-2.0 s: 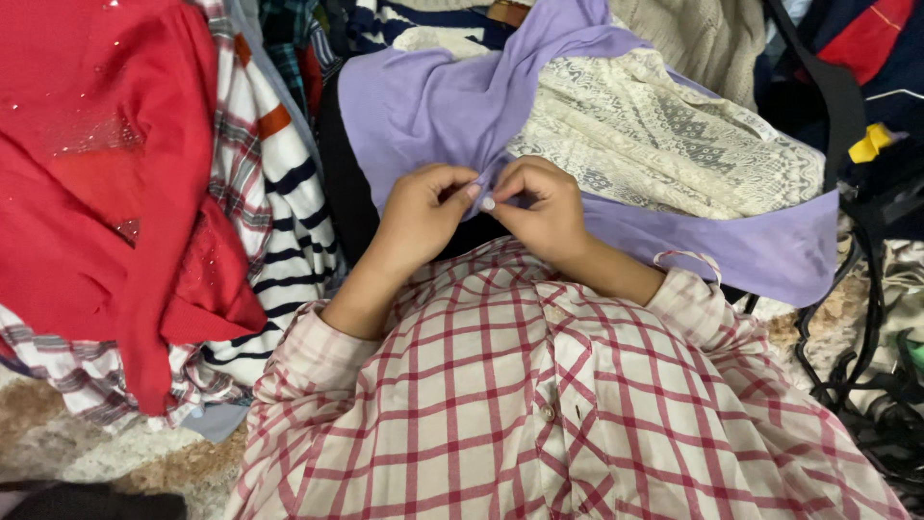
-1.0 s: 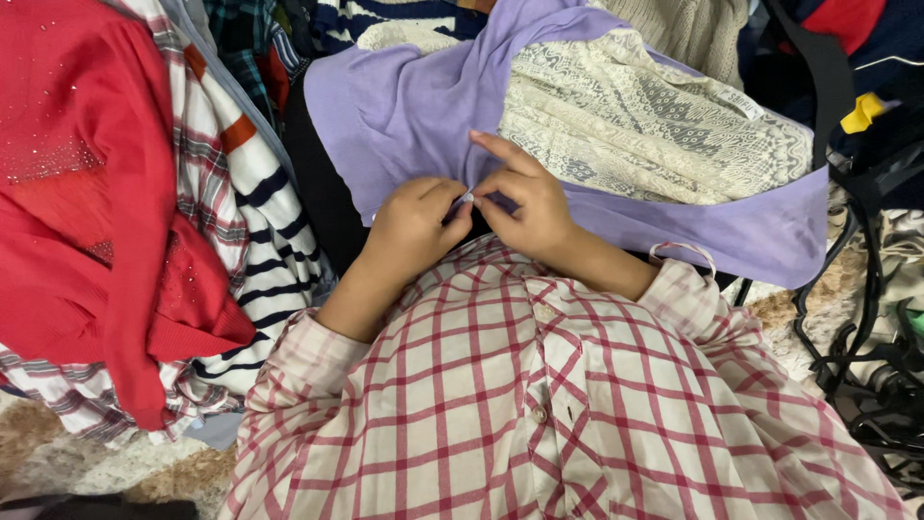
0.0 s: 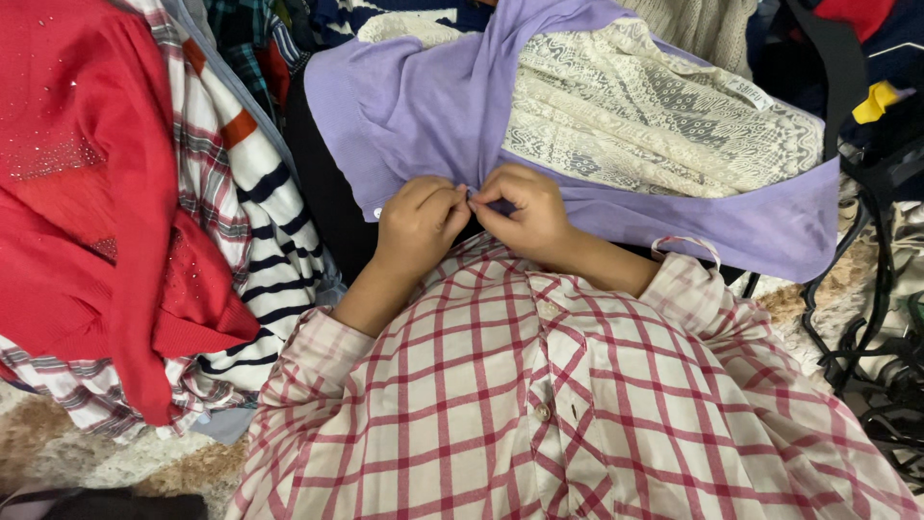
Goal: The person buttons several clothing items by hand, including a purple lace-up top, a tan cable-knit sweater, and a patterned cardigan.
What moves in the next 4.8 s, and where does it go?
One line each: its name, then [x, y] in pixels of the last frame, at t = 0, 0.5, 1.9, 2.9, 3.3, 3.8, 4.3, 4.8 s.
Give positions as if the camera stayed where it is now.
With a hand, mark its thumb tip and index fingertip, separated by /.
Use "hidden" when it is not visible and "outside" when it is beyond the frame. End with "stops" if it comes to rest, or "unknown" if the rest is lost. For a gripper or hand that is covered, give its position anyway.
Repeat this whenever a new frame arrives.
left hand: [465, 189]/[460, 200] [465, 206]/[466, 202] [468, 206]/[460, 163] [447, 165]/[446, 168] [463, 173]/[458, 176] [481, 186]/[481, 183] [482, 192]/[488, 186] [484, 205]/[494, 197]
right hand: [473, 203]/[476, 201] [470, 203]/[471, 188] [473, 190]/[464, 186] [465, 213]/[466, 203] [478, 207]/[478, 193] [480, 202]/[487, 183] [485, 202]/[499, 178] [484, 200]/[483, 184]

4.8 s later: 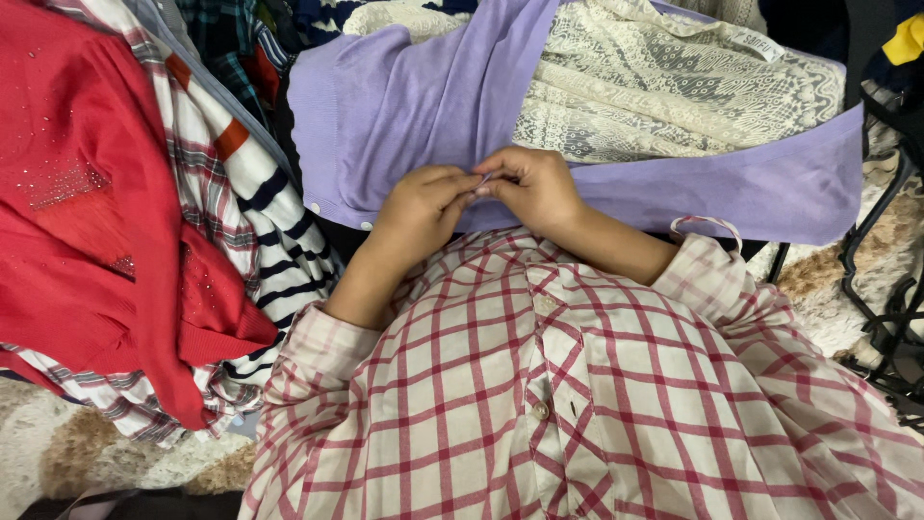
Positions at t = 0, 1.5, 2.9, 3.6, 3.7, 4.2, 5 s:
black plastic hanger with metal hook: [869, 14] [869, 14] [869, 14] [869, 14] [869, 14] outside outside
left hand: [474, 194]/[483, 184] [464, 198]/[467, 184] [536, 174]/[536, 155] [518, 163]/[515, 163] [518, 159]/[516, 162] [530, 173]/[520, 166] [534, 56]/[528, 46]
right hand: [476, 188]/[473, 172] [525, 180]/[521, 152] [531, 161]/[534, 167] [532, 164]/[524, 160] [540, 156]/[533, 152] [829, 71]/[912, 57] [857, 165]/[874, 163]

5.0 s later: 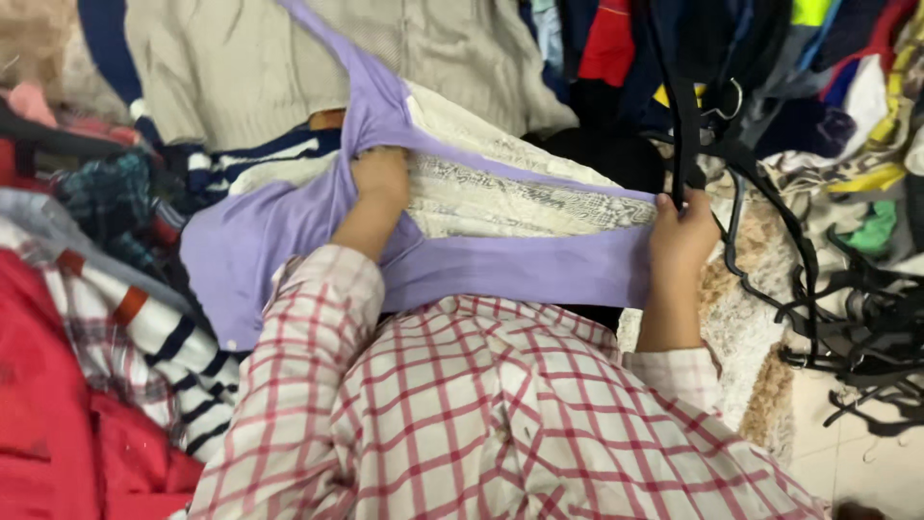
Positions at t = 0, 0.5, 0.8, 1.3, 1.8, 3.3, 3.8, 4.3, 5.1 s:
purple top with cream lace back: [440, 217] [423, 199] [417, 183] [534, 29] [466, 137] [409, 103] [330, 97] [418, 100] outside
black plastic hanger with metal hook: [683, 108] [574, 139] [533, 109] outside [530, 107] [298, 90] outside outside outside
left hand: [399, 169]/[394, 162] [352, 25]/[373, 24] outside/[316, 11] [322, 50]/outside [328, 130]/[293, 107] [428, 227]/[421, 222] [367, 236]/[364, 186] [205, 103]/[225, 94] outside
right hand: [666, 198]/[679, 193] [623, 196]/[637, 186] [610, 161]/[623, 151] outside [654, 109]/[665, 92] [432, 182]/[425, 157] [603, 167]/[581, 130] [599, 146]/[590, 128] outside

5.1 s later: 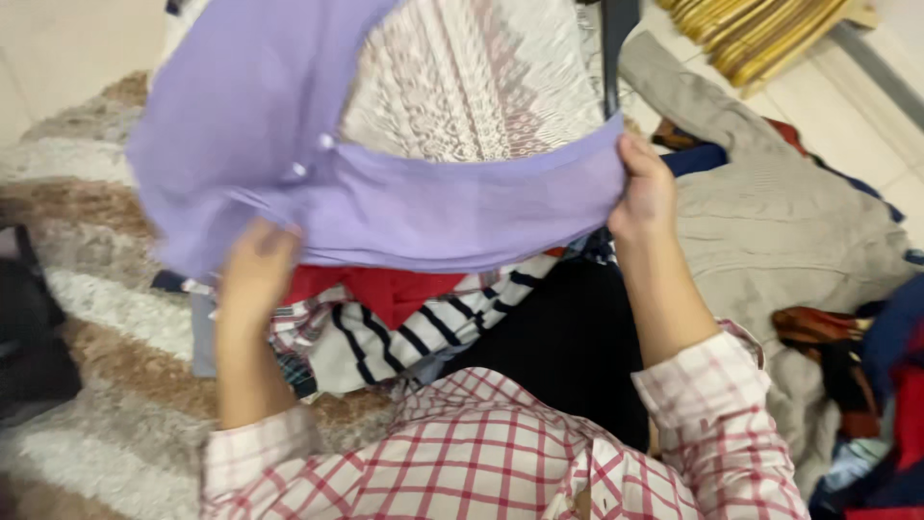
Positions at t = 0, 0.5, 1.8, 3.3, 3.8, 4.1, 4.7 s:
purple top with cream lace back: [375, 130] [394, 136] [474, 173] stops
black plastic hanger with metal hook: [618, 22] [547, 60] [669, 124] stops
tan cable-knit cardigan: [772, 238] [772, 238] [772, 238] [807, 348] [653, 371] [646, 349] [834, 277]
left hand: [304, 217]/[293, 215] [482, 133]/[474, 99] [546, 103]/[544, 82] [711, 325]/[706, 332] [700, 288]/[702, 283] [660, 281]/[652, 251] [830, 94]/[845, 77]
right hand: [622, 135]/[617, 128] [553, 187]/[566, 156] [850, 509]/outside outside/[788, 514] [753, 388]/[767, 380] [708, 368]/[734, 362] outside

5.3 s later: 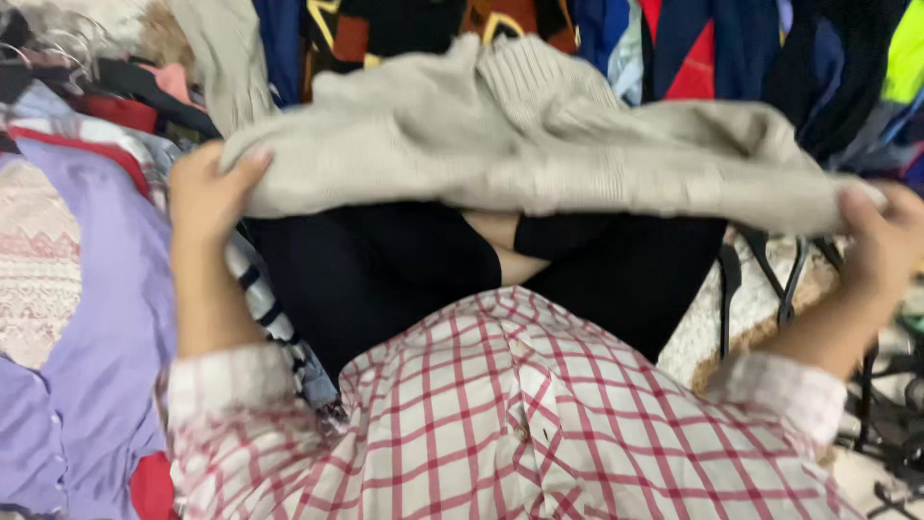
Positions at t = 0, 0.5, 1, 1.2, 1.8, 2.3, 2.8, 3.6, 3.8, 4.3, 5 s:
tan cable-knit cardigan: [505, 144] [554, 142] [539, 133] [527, 111] [521, 148] [483, 151] [493, 138] [519, 137] [533, 133] [530, 137] [479, 144]
black plastic hanger with metal hook: [729, 267] [729, 267] outside [857, 288] [874, 308] [804, 272] [528, 255] [480, 217] [468, 204] [479, 194] [470, 117]
left hand: [267, 167]/[252, 165] [480, 193]/[472, 177] [458, 167]/[452, 145] [447, 155]/[463, 114] [470, 182]/[458, 171] [427, 195]/[427, 195] [407, 107]/[385, 133] [425, 85]/[407, 107] [416, 86]/[409, 94] [404, 103]/[405, 100] [464, 292]/[469, 258]
right hand: [849, 202]/[860, 195] [833, 270]/[836, 265] [759, 256]/[779, 264] [702, 273]/[706, 269] [870, 353]/[834, 345] outside [540, 217]/[566, 251] [488, 184]/[469, 211] [480, 173]/[464, 212] [495, 160]/[487, 177] [472, 92]/[479, 107]

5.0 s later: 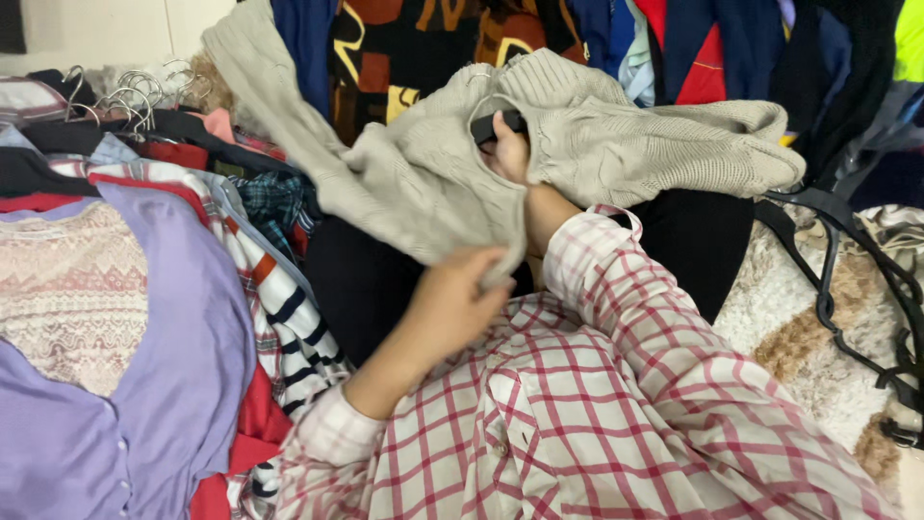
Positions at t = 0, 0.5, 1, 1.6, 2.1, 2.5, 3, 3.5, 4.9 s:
tan cable-knit cardigan: [505, 152] [546, 94] [543, 153] [545, 155] [549, 144] [555, 149] [529, 145] [481, 137] [570, 122]
black plastic hanger with metal hook: [498, 126] outside [608, 110] [597, 145] [500, 124] [526, 122] [537, 165] hidden [772, 108]
left hand: [506, 284]/[509, 252] [410, 219]/[397, 198] [426, 192]/[418, 189] [471, 204]/[452, 168] [420, 192]/[404, 181] [443, 204]/[428, 191] [419, 193]/[413, 181] [608, 268]/[615, 264] [397, 115]/[384, 110]
right hand: [493, 106]/[498, 121] outside [589, 113]/[583, 128] [587, 154]/[580, 145] [578, 210]/[576, 206] [644, 162]/[647, 179] [656, 160]/[665, 131] [523, 128]/[512, 115] [753, 206]/[737, 202]

